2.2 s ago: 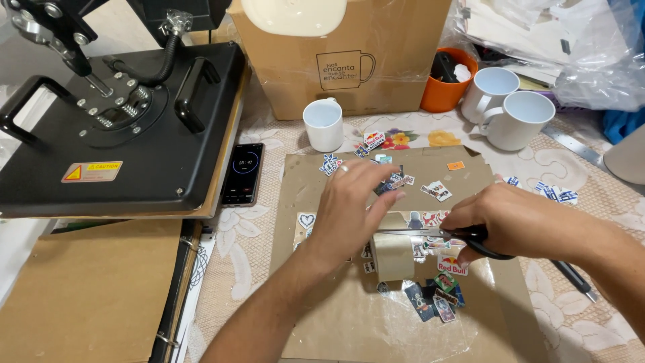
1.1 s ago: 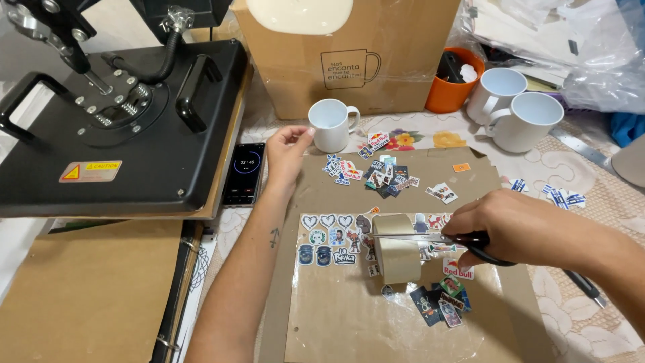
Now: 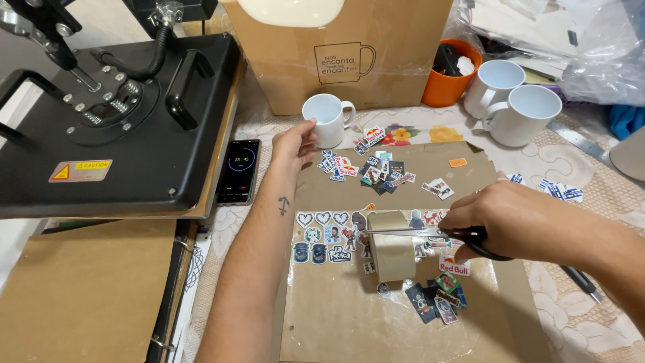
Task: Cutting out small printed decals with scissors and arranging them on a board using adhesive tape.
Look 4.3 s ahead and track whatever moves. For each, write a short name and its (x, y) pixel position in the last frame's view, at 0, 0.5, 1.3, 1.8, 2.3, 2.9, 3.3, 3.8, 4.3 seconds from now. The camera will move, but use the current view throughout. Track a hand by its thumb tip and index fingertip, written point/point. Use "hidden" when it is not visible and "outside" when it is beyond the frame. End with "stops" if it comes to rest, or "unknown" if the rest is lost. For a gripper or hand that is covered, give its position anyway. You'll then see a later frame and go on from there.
black-handled scissors: (439, 232) (441, 234) (441, 230) (447, 217) (430, 251) (418, 239) (479, 244) (456, 225) (454, 226)
left hand: (314, 121)/(312, 129) (316, 119)/(311, 128) (388, 242)/(395, 197) (395, 234)/(392, 228) (399, 212)/(398, 212) (414, 221)/(408, 225) (409, 219)/(408, 224) (407, 215)/(407, 220) (410, 213)/(406, 216)
right hand: (456, 261)/(461, 242) (456, 263)/(471, 243) (459, 254)/(454, 238) (476, 211)/(472, 214) (394, 267)/(425, 257) (389, 259)/(406, 254) (474, 296)/(475, 254) (460, 274)/(459, 233) (461, 275)/(455, 235)

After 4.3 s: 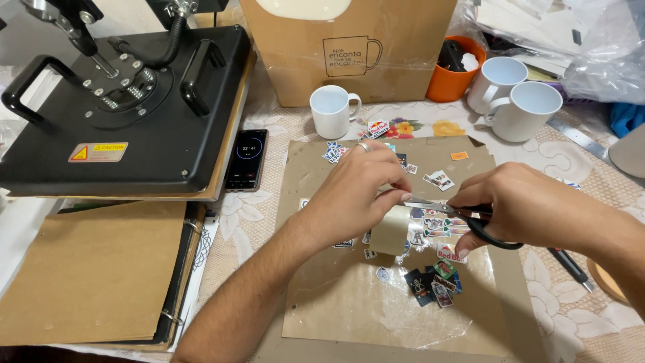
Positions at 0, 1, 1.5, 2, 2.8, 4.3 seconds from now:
black-handled scissors: (451, 210) (445, 209) (446, 209) (444, 208) (449, 214) (491, 208)
left hand: (409, 194)/(405, 197) (331, 115)/(327, 122) (333, 111)/(329, 120) (333, 110)/(327, 121) (348, 113)/(350, 107) (403, 194)/(401, 198)
right hand: (456, 256)/(453, 219) (448, 245)/(473, 222) (448, 244)/(473, 222) (447, 243)/(472, 223) (450, 249)/(471, 226) (491, 249)/(497, 209)

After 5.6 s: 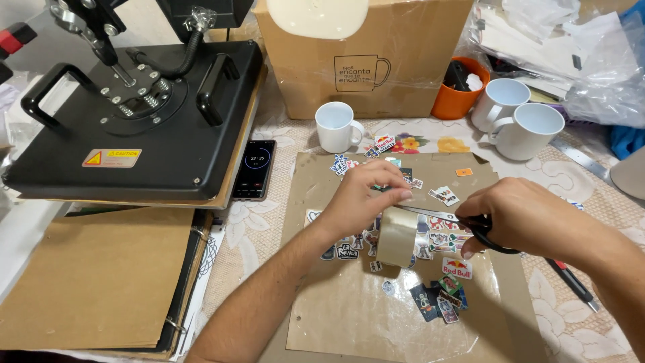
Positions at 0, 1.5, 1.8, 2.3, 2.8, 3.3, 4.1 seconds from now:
black-handled scissors: (457, 219) (453, 221) (453, 221) (453, 225) (453, 226) (455, 224) (486, 217)
left hand: (409, 193)/(410, 192) (340, 128)/(337, 146) (367, 134)/(358, 132) (361, 131)/(363, 143) (324, 140)/(327, 147) (349, 147)/(338, 136) (406, 209)/(411, 210)
right hand: (462, 254)/(482, 232) (459, 252)/(479, 232) (459, 251)/(478, 233) (461, 248)/(477, 236) (457, 254)/(483, 238) (462, 249)/(486, 235) (485, 245)/(499, 218)

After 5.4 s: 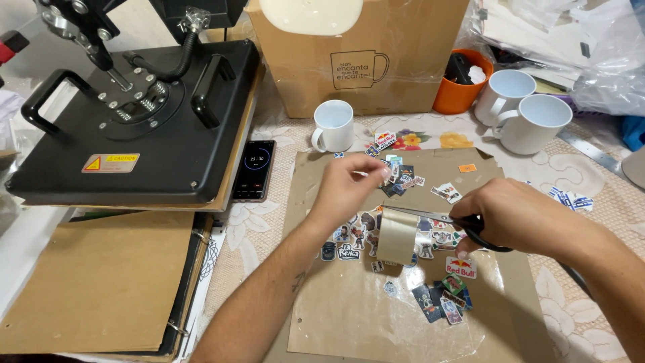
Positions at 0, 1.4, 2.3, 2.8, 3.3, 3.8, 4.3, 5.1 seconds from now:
black-handled scissors: (451, 220) (451, 219) (460, 209) (472, 225) (456, 212) (442, 202) (438, 201) (438, 209)
left hand: (387, 171)/(388, 171) (330, 129)/(327, 157) (403, 208)/(399, 204) (402, 205)/(401, 205) (397, 205)/(401, 204) (399, 206)/(401, 204) (343, 162)/(343, 159) (315, 135)/(313, 130)
right hand: (457, 252)/(476, 235) (455, 246)/(482, 232) (480, 217)/(480, 214) (460, 261)/(475, 240) (407, 232)/(444, 224) (415, 213)/(434, 214) (417, 213)/(428, 215) (418, 228)/(430, 226)

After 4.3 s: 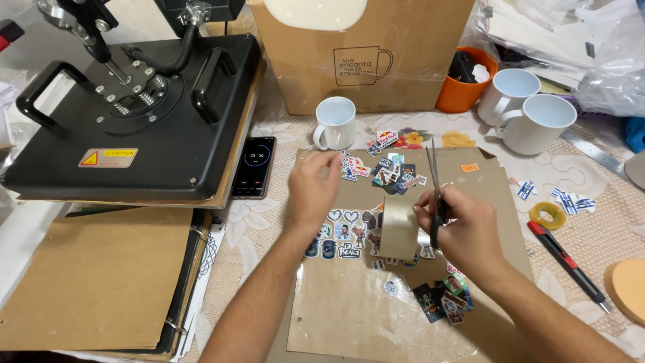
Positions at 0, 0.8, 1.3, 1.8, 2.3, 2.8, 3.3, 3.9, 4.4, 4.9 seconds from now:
black-handled scissors: (437, 200) (437, 207) (436, 215) (437, 221) (432, 240) (428, 221) (478, 231) (459, 207) (460, 208) (451, 209)
wide roll of clear tape: (398, 228) (400, 231) (399, 235) (402, 241) (401, 236) (400, 230) (395, 223) stops
left hand: (342, 159)/(342, 156) (314, 132)/(312, 127) (415, 224)/(402, 195) (403, 223)/(404, 230) (406, 211)/(404, 214) (421, 209)/(408, 210) (412, 190)/(411, 194) (421, 182)/(415, 192) (420, 184)/(418, 189) (346, 152)/(308, 135)
right hand: (416, 212)/(428, 214) (417, 227)/(429, 225) (429, 239)/(436, 239) (430, 237)/(427, 234) (401, 253)/(426, 257) (397, 235)/(423, 238) (467, 278)/(487, 248) (455, 247)/(482, 220) (460, 243)/(490, 218) (456, 246)/(481, 223)

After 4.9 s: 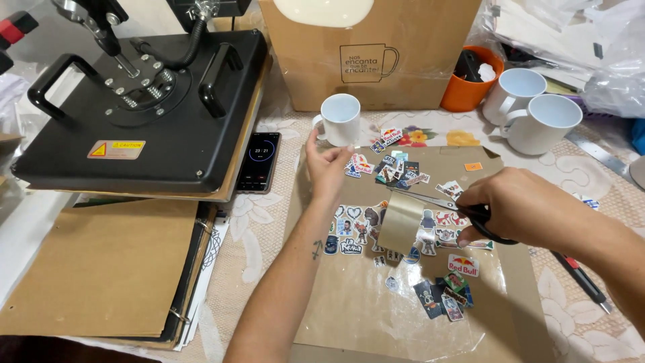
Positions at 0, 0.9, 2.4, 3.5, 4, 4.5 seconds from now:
black-handled scissors: (456, 207) (457, 207) (464, 202) (452, 193) (447, 195) (503, 196)
wide roll of clear tape: (400, 223) (400, 223) (405, 222) (413, 224) (412, 222) (417, 227)
left hand: (351, 148)/(314, 131) (348, 117)/(308, 119) (414, 201)/(414, 191) (414, 195)/(421, 186) (428, 196)/(427, 193) (427, 194)/(426, 200)
right hand: (459, 243)/(485, 221) (458, 241)/(486, 220) (489, 206)/(488, 205) (434, 213)/(445, 206) (436, 215)/(439, 206) (471, 224)/(488, 206)

